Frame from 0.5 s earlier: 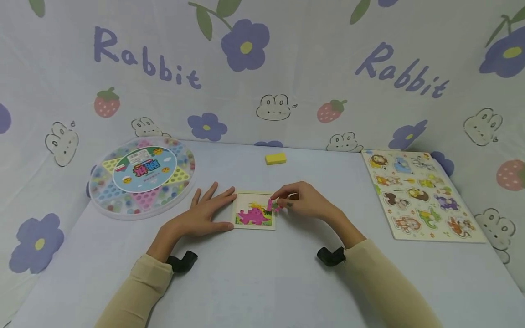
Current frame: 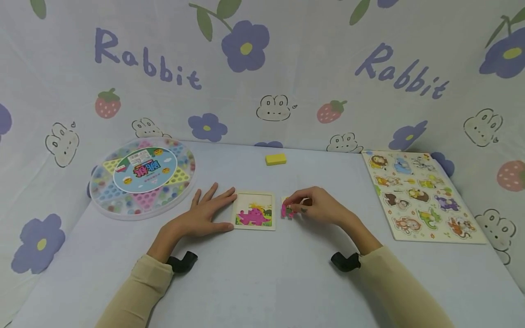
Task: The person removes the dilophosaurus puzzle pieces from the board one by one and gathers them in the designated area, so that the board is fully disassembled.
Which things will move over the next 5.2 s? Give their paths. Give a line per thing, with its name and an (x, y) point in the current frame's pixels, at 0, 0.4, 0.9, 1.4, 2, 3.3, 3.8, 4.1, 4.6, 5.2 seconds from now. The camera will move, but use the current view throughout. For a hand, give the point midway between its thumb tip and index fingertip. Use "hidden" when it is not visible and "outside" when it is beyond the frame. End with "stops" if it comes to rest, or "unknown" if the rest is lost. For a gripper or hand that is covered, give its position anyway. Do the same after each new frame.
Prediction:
right hand: (290, 203) (290, 206) (291, 207) (291, 207) (284, 202) (262, 202) (262, 202) stops

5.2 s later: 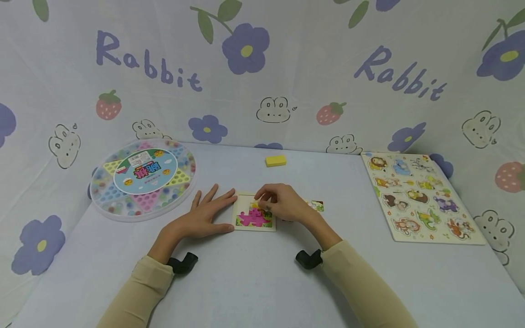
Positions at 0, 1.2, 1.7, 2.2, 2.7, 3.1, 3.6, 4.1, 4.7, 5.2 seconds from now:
magenta and yellow jigsaw piece: (255, 210) (297, 213) (304, 218) (303, 219) stops
right hand: (262, 199) (301, 203) (307, 206) (306, 207) (306, 207) (306, 208) (305, 206) (284, 204) (269, 206) (268, 209)

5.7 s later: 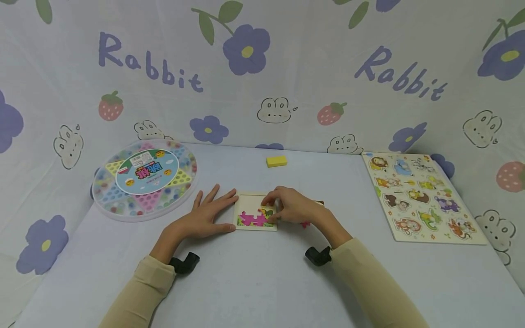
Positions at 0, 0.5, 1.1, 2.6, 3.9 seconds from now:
green and yellow jigsaw piece: (267, 211) (267, 211) (267, 211) (276, 206) (320, 221)
right hand: (269, 209) (269, 208) (269, 207) (282, 201) (323, 212)

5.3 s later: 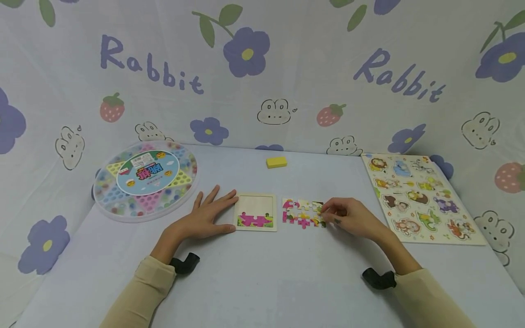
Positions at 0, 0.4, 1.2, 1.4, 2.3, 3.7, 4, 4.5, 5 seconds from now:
magenta and green corner jigsaw piece: (244, 220) (244, 220) (244, 220) (244, 220) (244, 221) (245, 219) (255, 218) (281, 225) (288, 231)
right hand: (320, 211) (301, 206) (262, 209) (256, 209) (254, 212) (253, 208) (262, 207) (286, 215) (292, 220)

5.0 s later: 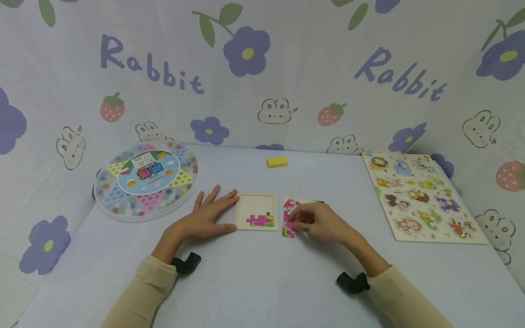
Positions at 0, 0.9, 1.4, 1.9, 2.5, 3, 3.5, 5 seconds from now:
right hand: (293, 219) (293, 221) (289, 217) (268, 212) (264, 214) (265, 213) (266, 213) (269, 209)

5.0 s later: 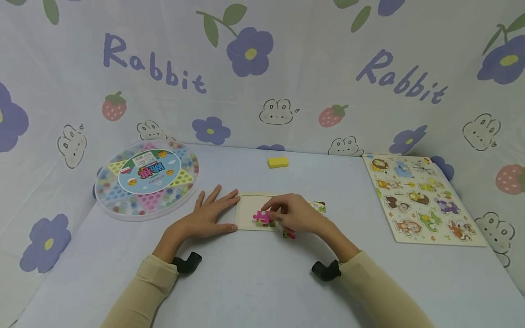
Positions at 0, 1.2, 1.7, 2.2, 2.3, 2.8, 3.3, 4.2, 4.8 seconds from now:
mostly magenta jigsaw piece: (262, 217) (304, 234) stops
right hand: (269, 210) (309, 225) (309, 227) (309, 227) (309, 226) (294, 216) (277, 213) stops

